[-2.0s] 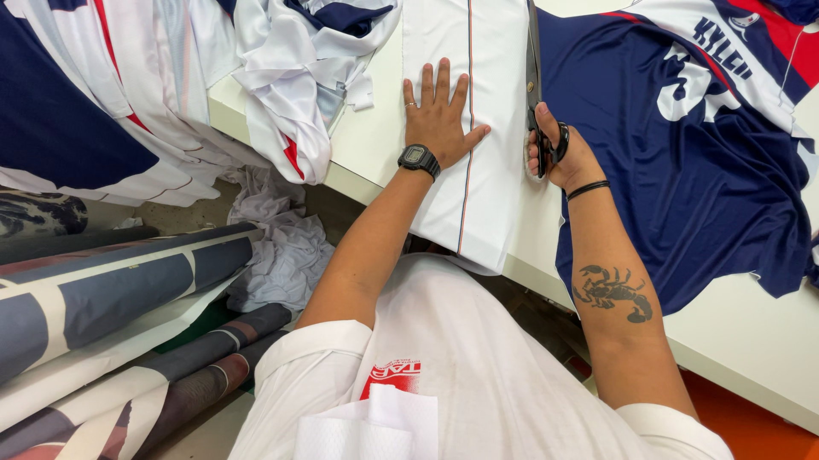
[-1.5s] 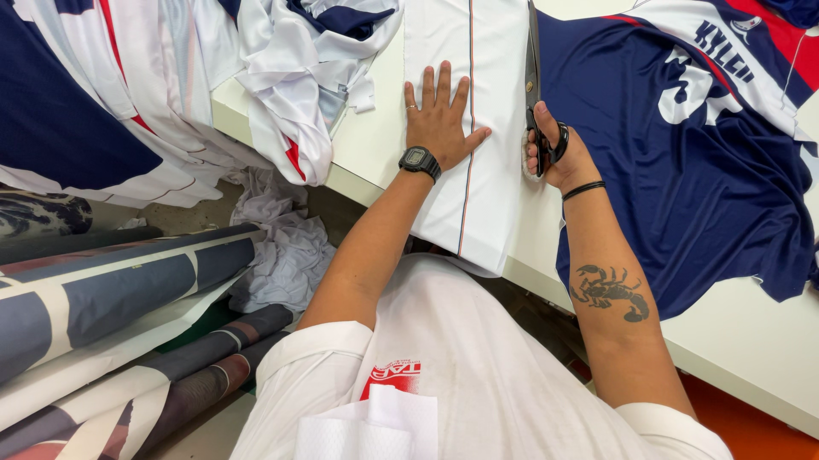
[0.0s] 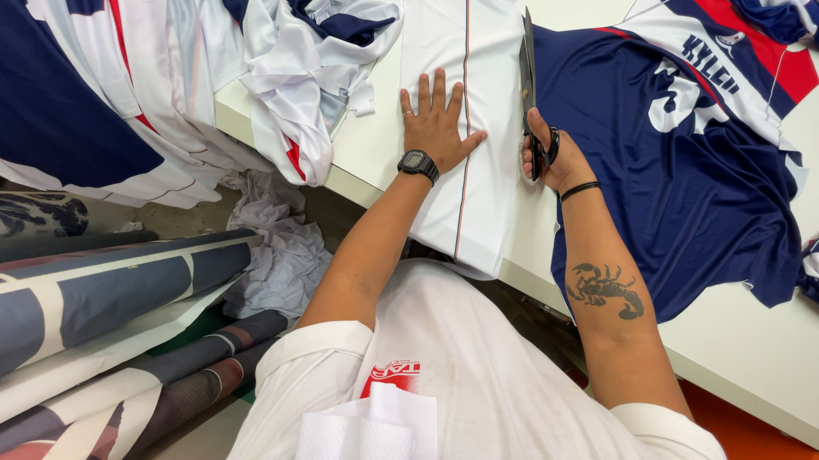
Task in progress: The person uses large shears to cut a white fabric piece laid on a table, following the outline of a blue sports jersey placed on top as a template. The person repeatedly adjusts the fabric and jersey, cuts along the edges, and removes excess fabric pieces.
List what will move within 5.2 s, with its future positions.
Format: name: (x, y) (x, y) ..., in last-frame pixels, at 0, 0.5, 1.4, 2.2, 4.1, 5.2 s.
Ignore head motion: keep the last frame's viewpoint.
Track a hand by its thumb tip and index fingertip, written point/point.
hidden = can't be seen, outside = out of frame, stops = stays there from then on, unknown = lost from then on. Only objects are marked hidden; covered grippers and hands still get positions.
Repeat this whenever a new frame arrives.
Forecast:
large black shears: (530, 106) (532, 104) (535, 106) (564, 287) (716, 262) (763, 360)
white fabric piece with thin red stripe: (467, 151) (467, 151) (469, 146) (277, 311) hidden hidden
navy, red and white jersey fabric printed PRIME 31: hidden hidden hidden hidden outside (587, 207)
crumpled navy jersey panel: (339, 26) (339, 26) (339, 26) (339, 26) outside outside
left hand: (483, 136)/(457, 83) (484, 136)/(457, 82) (476, 134)/(452, 87) (305, 342)/(294, 345) outside (465, 191)/(476, 171)
right hand: (534, 106)/(530, 143) (534, 104)/(534, 139) (526, 109)/(537, 134) (538, 329)/(570, 327) (689, 262)/(686, 271) (708, 345)/(732, 359)

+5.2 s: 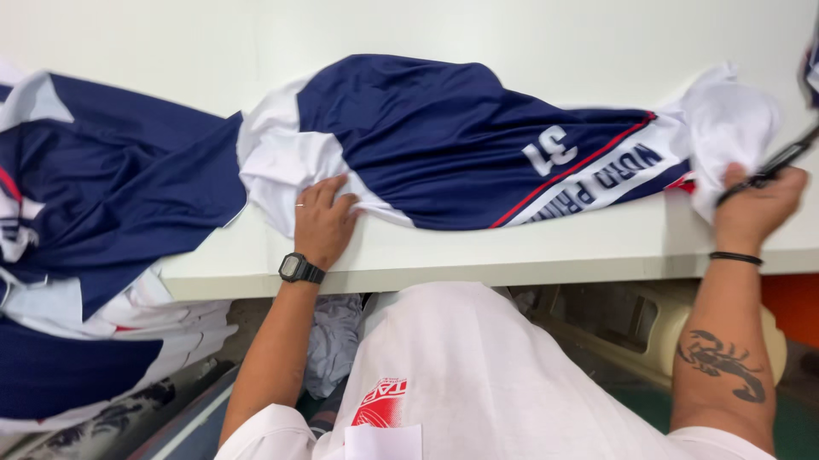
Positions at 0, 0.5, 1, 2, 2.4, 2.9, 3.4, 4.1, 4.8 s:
large black shears: (783, 158) hidden hidden (567, 41) (554, 77) hidden hidden hidden hidden
navy, red and white jersey fabric printed PRIME 31: (480, 147) (470, 192) (487, 130) (475, 113) (476, 95) (473, 137) (459, 242) (404, 141) (558, 93)
left hand: (360, 210)/(354, 190) (122, 33)/(119, 47) (409, 166)/(400, 137) (406, 149)/(402, 146) (447, 125)/(446, 128) (366, 146)/(373, 90) (246, 318)/(257, 302) (18, 231)/(6, 209) (431, 237)/(428, 211)
right hand: (715, 181)/(753, 178) (723, 116)/(769, 110) unknown

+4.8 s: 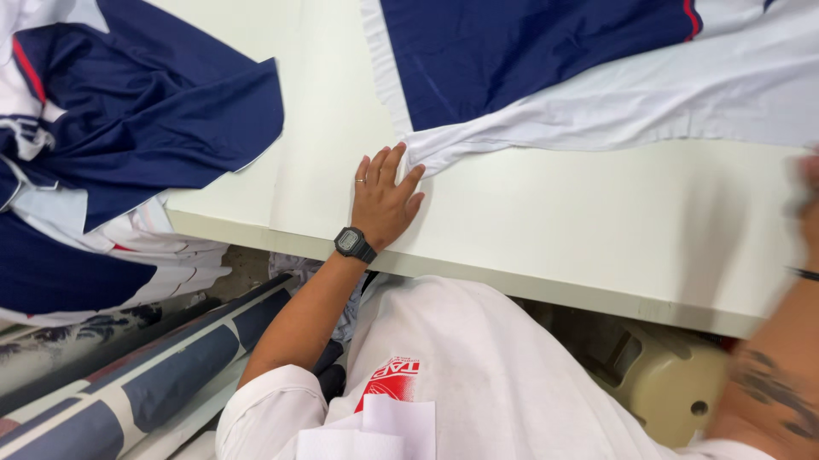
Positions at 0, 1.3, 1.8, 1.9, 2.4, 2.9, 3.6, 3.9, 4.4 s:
large black shears: hidden (599, 30) outside outside outside (589, 103) (598, 244) (575, 216) (574, 202)
navy, red and white jersey fabric printed PRIME 31: (576, 57) (535, 34) outside outside outside (537, 55) stops
left hand: (419, 190)/(420, 162) (415, 44)/(376, 7) outside outside (438, 68)/(427, 18) (453, 181)/(446, 142) (442, 182)/(427, 155) (460, 165)/(421, 135) (466, 163)/(418, 131)
right hand: (721, 169)/(763, 166) (594, 80)/(634, 52) outside outside outside (576, 164)/(582, 152) (615, 277)/(613, 292) (594, 245)/(597, 264) (595, 228)/(601, 249)

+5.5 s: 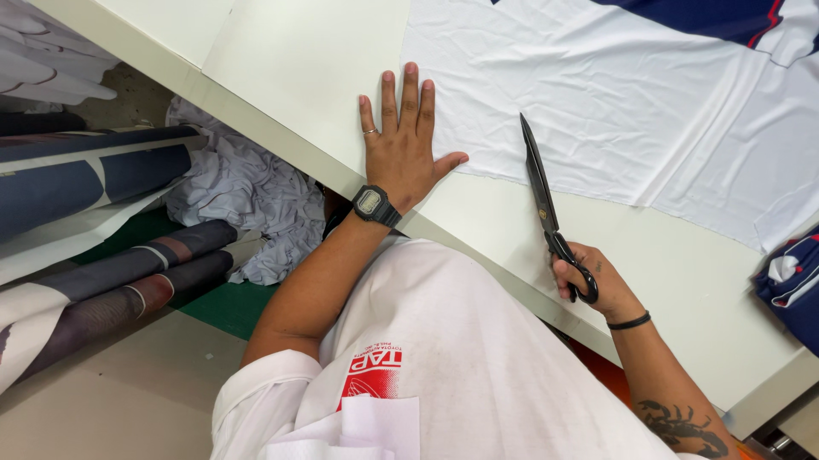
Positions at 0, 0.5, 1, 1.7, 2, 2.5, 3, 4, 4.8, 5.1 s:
large black shears: (548, 217) (545, 176) (538, 140) (536, 105) (537, 96) (553, 75) (558, 63) (556, 59) (534, 26) (533, 27)
left hand: (466, 158)/(425, 81) (467, 160)/(427, 81) (468, 159)/(424, 84) (467, 159)/(427, 84) (469, 156)/(427, 82) (477, 145)/(433, 71) (481, 133)/(445, 65) stops
right hand: (556, 260)/(555, 268) (547, 219)/(554, 231) (549, 176)/(551, 196) (547, 137)/(552, 167) (546, 127)/(560, 158) (561, 112)/(587, 135) (569, 98)/(596, 124) (571, 99)/(599, 118) (555, 57)/(575, 86) (549, 62)/(573, 87)

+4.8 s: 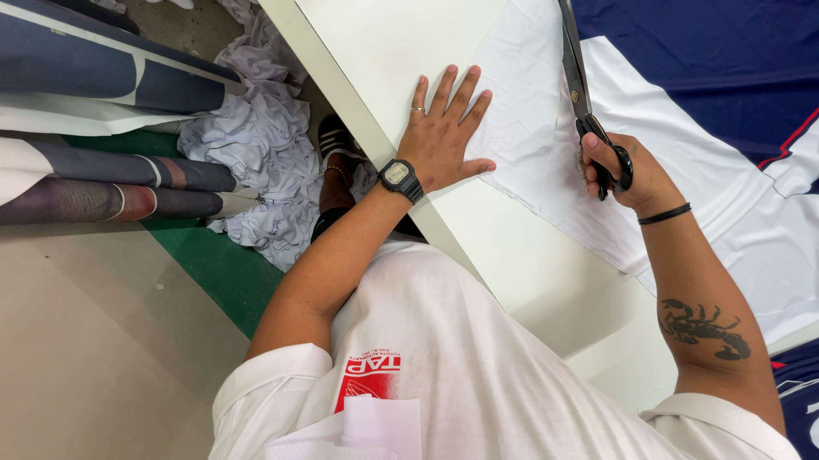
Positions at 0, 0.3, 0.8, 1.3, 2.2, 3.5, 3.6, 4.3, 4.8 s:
large black shears: (578, 98) (577, 98) (576, 98) (575, 73) (575, 91) (431, 295) (432, 293) (435, 279) (432, 276)
small plain white fabric offcut: (527, 105) (527, 105) (527, 105) (527, 105) (399, 123) hidden hidden hidden hidden
left hand: (495, 167)/(487, 93) (495, 167)/(486, 92) (494, 165)/(487, 91) (494, 165)/(487, 90) (375, 123)/(364, 116) (430, 214)/(464, 182) stops
right hand: (586, 133)/(589, 164) (580, 134)/(587, 164) (578, 133)/(585, 162) (583, 104)/(585, 137) (558, 151)/(591, 159) (413, 347)/(402, 335) (414, 340)/(402, 328) (412, 321)/(408, 329) (405, 313)/(404, 329)

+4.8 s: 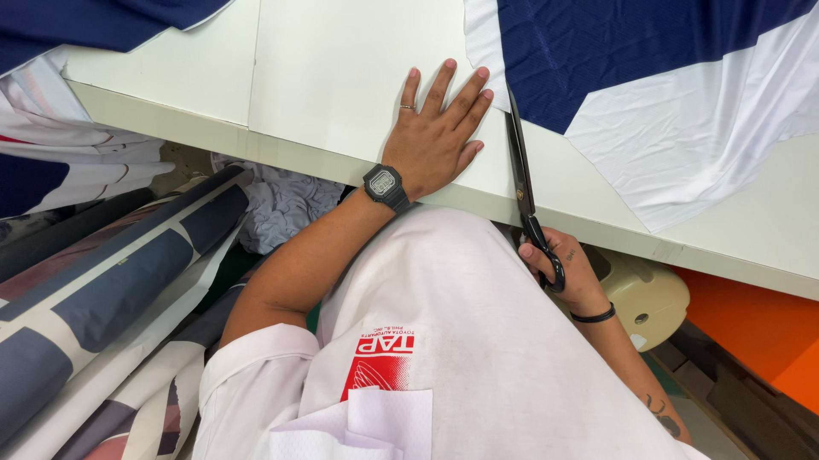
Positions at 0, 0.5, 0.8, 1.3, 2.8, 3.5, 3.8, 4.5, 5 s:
large black shears: (525, 198) (521, 172) (518, 169) (516, 155) (505, 124) (495, 81) (493, 80) (479, 40) (475, 39)
left hand: (481, 144)/(490, 91) (480, 145)/(488, 93) (479, 143)/(488, 91) (479, 141)/(487, 89) (479, 106)/(480, 44) (465, 81)/(463, 17) (464, 81)/(461, 18) (454, 25)/outside (457, 26)/outside
right hand: (519, 246)/(532, 261) (522, 222)/(526, 242) (515, 217)/(521, 238) (517, 203)/(521, 228) (506, 171)/(510, 195) (497, 126)/(502, 155) (489, 129)/(499, 156) (484, 84)/(486, 120) (470, 89)/(481, 122)

